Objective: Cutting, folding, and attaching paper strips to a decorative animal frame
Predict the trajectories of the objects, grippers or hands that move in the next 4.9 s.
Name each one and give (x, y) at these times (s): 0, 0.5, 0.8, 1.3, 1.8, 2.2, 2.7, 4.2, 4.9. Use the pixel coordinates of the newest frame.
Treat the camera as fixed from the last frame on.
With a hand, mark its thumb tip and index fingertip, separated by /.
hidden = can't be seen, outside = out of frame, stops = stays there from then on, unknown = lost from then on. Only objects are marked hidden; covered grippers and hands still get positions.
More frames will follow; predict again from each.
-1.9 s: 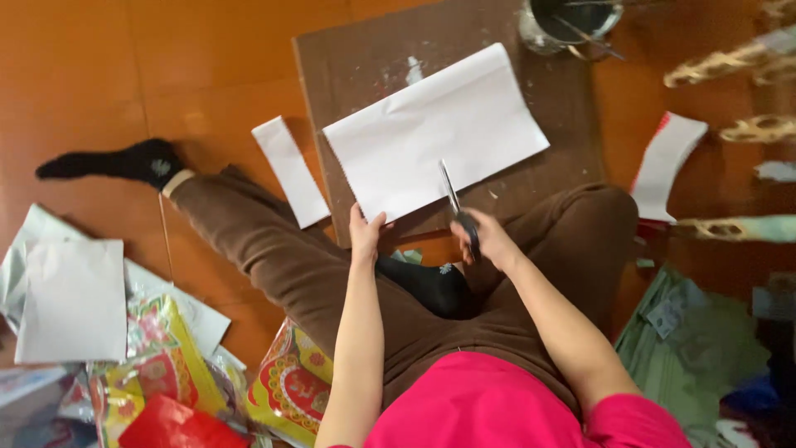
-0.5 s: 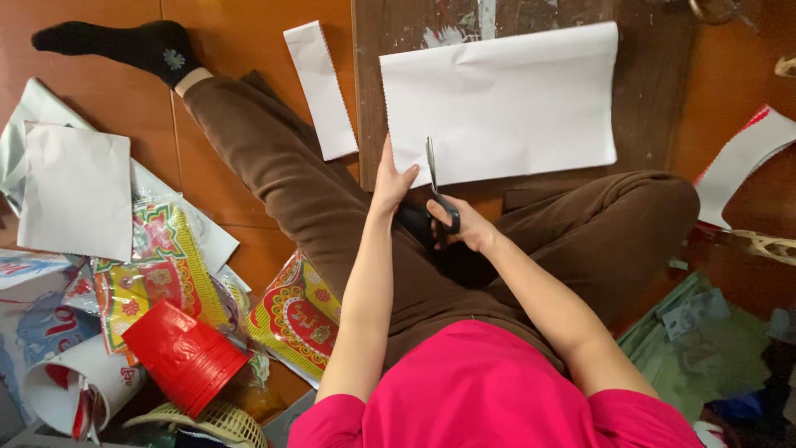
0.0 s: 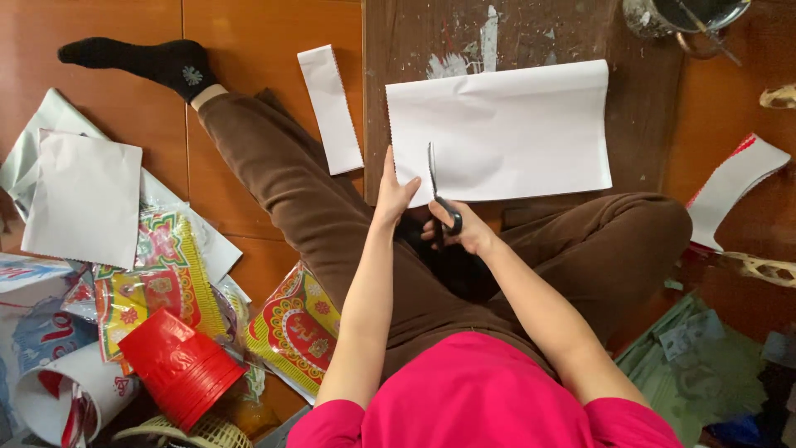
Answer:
black-handled pinking scissors: (438, 202) (438, 189) (435, 182) (432, 153) (427, 135) (430, 132) (423, 137) (525, 166) (519, 173)
large folded white paper sheet: (500, 133) (500, 138) (504, 138) (507, 137) (521, 146) (521, 146) (521, 146) (516, 147) (508, 153)
folded white paper strip: hidden hidden hidden hidden (415, 144) (412, 149) (410, 155) (320, 109) (320, 109)
left hand: (420, 181)/(389, 146) (419, 181)/(390, 147) (421, 182)/(391, 143) (420, 181)/(391, 140) (425, 181)/(392, 141) (422, 184)/(389, 146) (422, 194)/(400, 153) (434, 183)/(431, 176) (458, 194)/(447, 184)
right hand: (430, 199)/(429, 210) (433, 183)/(432, 195) (411, 184)/(422, 198) (411, 159)/(420, 130) (402, 139)/(418, 114) (409, 123)/(424, 107) (407, 143)/(405, 122) (504, 181)/(529, 150) (499, 186)/(524, 154)

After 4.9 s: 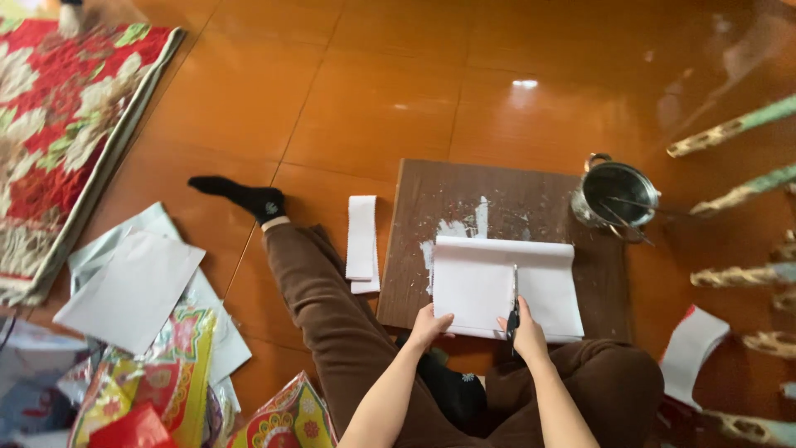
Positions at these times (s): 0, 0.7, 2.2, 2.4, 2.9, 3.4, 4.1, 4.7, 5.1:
black-handled pinking scissors: (514, 311) (520, 306) (518, 300) (509, 300) (500, 302) (500, 304) stops
large folded white paper sheet: (504, 289) (507, 284) (508, 281) (499, 272) (490, 263) (488, 266) (487, 266) (490, 265) (492, 270)
left hand: (461, 317)/(452, 310) (459, 316)/(457, 305) (453, 306)/(453, 298) (445, 300)/(445, 292) (441, 300)/(438, 292) (441, 302)/(439, 294) (441, 304)/(437, 295) (443, 300)/(441, 294) (454, 309)/(444, 300)
right hand: (496, 318)/(518, 296) (502, 315)/(525, 293) (501, 311)/(523, 289) (494, 314)/(512, 288) (488, 317)/(503, 293) (486, 317)/(503, 292) (487, 318)/(501, 293) (487, 315)/(503, 291) (487, 325)/(503, 300)

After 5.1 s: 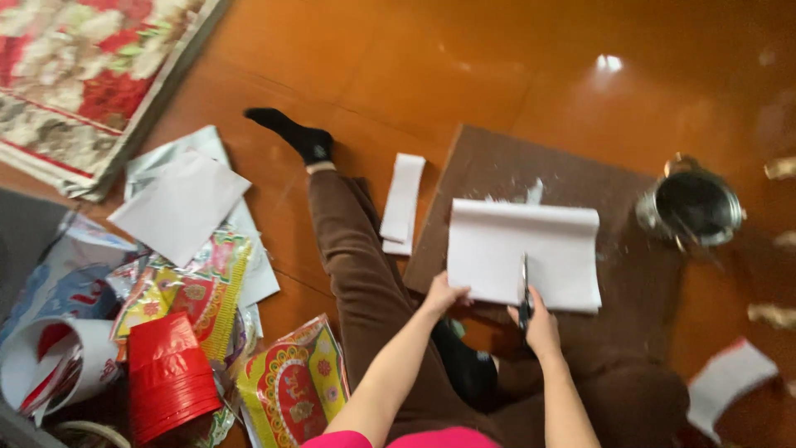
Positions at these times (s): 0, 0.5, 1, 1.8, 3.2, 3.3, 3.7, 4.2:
black-handled pinking scissors: (524, 296) (540, 301) (542, 260) (495, 357) (480, 301) (478, 304) (480, 295) (478, 296)
large folded white paper sheet: (522, 255) (519, 254) (518, 259) (519, 251) (527, 263) (528, 262) (523, 275) (521, 273)
left hand: (474, 286)/(465, 275) (461, 289)/(452, 276) (455, 277)/(450, 281) (467, 286)/(455, 277) (471, 293)/(460, 278) (472, 288)/(456, 268) (466, 294)/(456, 266) (466, 292)/(457, 264)
right hand: (505, 308)/(527, 287) (515, 309)/(539, 287) (527, 280)/(546, 252) (493, 359)/(492, 338) (462, 299)/(474, 288) (460, 305)/(476, 292) (466, 292)/(475, 282) (470, 296)/(478, 283)

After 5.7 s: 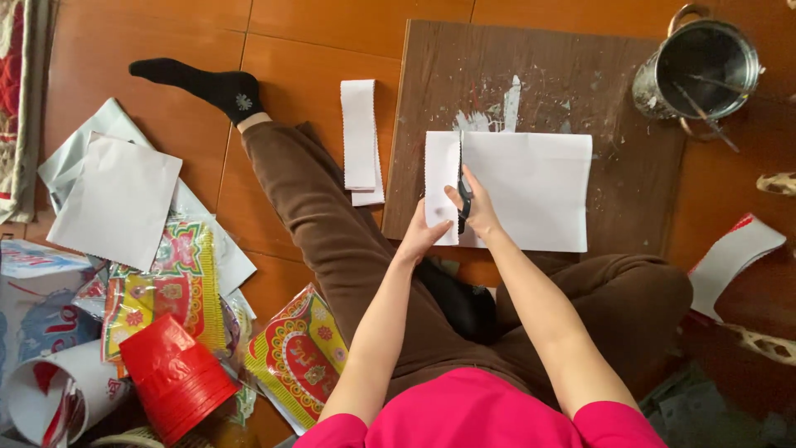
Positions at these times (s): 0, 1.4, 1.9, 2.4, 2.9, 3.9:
black-handled pinking scissors: (463, 184) (529, 238) (523, 246) (471, 272) (467, 271) (468, 244)
large folded white paper sheet: (522, 190) (522, 190) (515, 188) (501, 185) (500, 188) (500, 202)
folded white paper strip: (442, 187) (346, 140) stops
left hand: (454, 224)/(438, 193) (455, 229)/(442, 220) (468, 233)/(457, 217) (458, 233)/(443, 217) (460, 232)/(434, 205) (456, 232)/(436, 196)
right hand: (442, 187)/(462, 165) (507, 252)/(523, 255) (504, 256)/(519, 238) (454, 279)/(463, 248) (450, 279)/(463, 253) (448, 247)/(463, 225)

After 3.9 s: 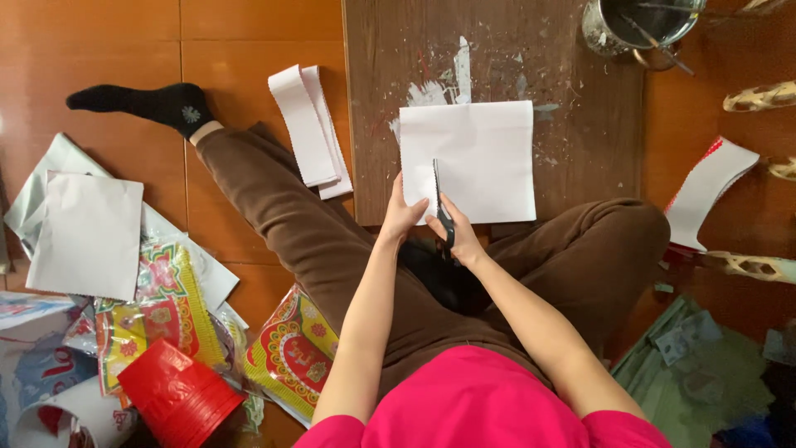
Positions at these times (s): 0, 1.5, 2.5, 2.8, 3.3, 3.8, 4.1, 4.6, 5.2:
black-handled pinking scissors: (442, 210) (439, 173) (484, 190) (517, 186) (506, 196) (505, 200) (509, 205) (495, 200) (461, 253)
large folded white paper sheet: (468, 163) (480, 170) (473, 170) (473, 170) (480, 173) (479, 175) (445, 173) (441, 168) (422, 145)
folded white paper strip: hidden (421, 168) (355, 115) (297, 118) (304, 119) stops
left hand: (430, 201)/(405, 169) (432, 207)/(407, 171) (363, 166)/(331, 124) (323, 160)/(285, 138) (444, 206)/(427, 197) (460, 218)/(448, 203) (425, 213)/(419, 191) (431, 212)/(422, 194) (422, 186)/(403, 178)
right hand: (420, 217)/(434, 192) (419, 174)/(439, 151) (471, 209)/(476, 169) (498, 201)/(518, 170) (485, 216)/(504, 204) (488, 217)/(500, 202) (491, 215)/(494, 211) (481, 210)/(485, 207) (458, 258)/(455, 227)

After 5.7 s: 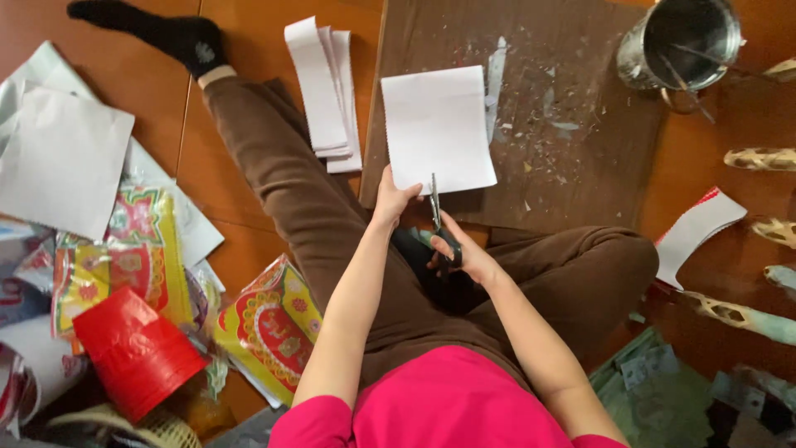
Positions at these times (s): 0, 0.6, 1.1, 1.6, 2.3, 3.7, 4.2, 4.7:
black-handled pinking scissors: (439, 225) (438, 221) (440, 215) (447, 215) (451, 209) (459, 182) (463, 168) (466, 155)
large folded white paper sheet: (438, 131) (441, 132) (452, 153) (461, 160) (467, 164) (475, 172) (493, 177) (493, 177)
left hand: (422, 184)/(400, 164) (425, 186)/(405, 164) (432, 199)/(418, 175) (434, 196)/(413, 157) (430, 193)/(422, 158) (442, 217)/(421, 175) stops
right hand: (417, 245)/(429, 210) (421, 238)/(434, 208) (429, 219)/(434, 198) (431, 220)/(438, 199) (440, 215)/(441, 191) (440, 184)/(458, 162) (446, 169)/(462, 149) (451, 152)/(468, 139)

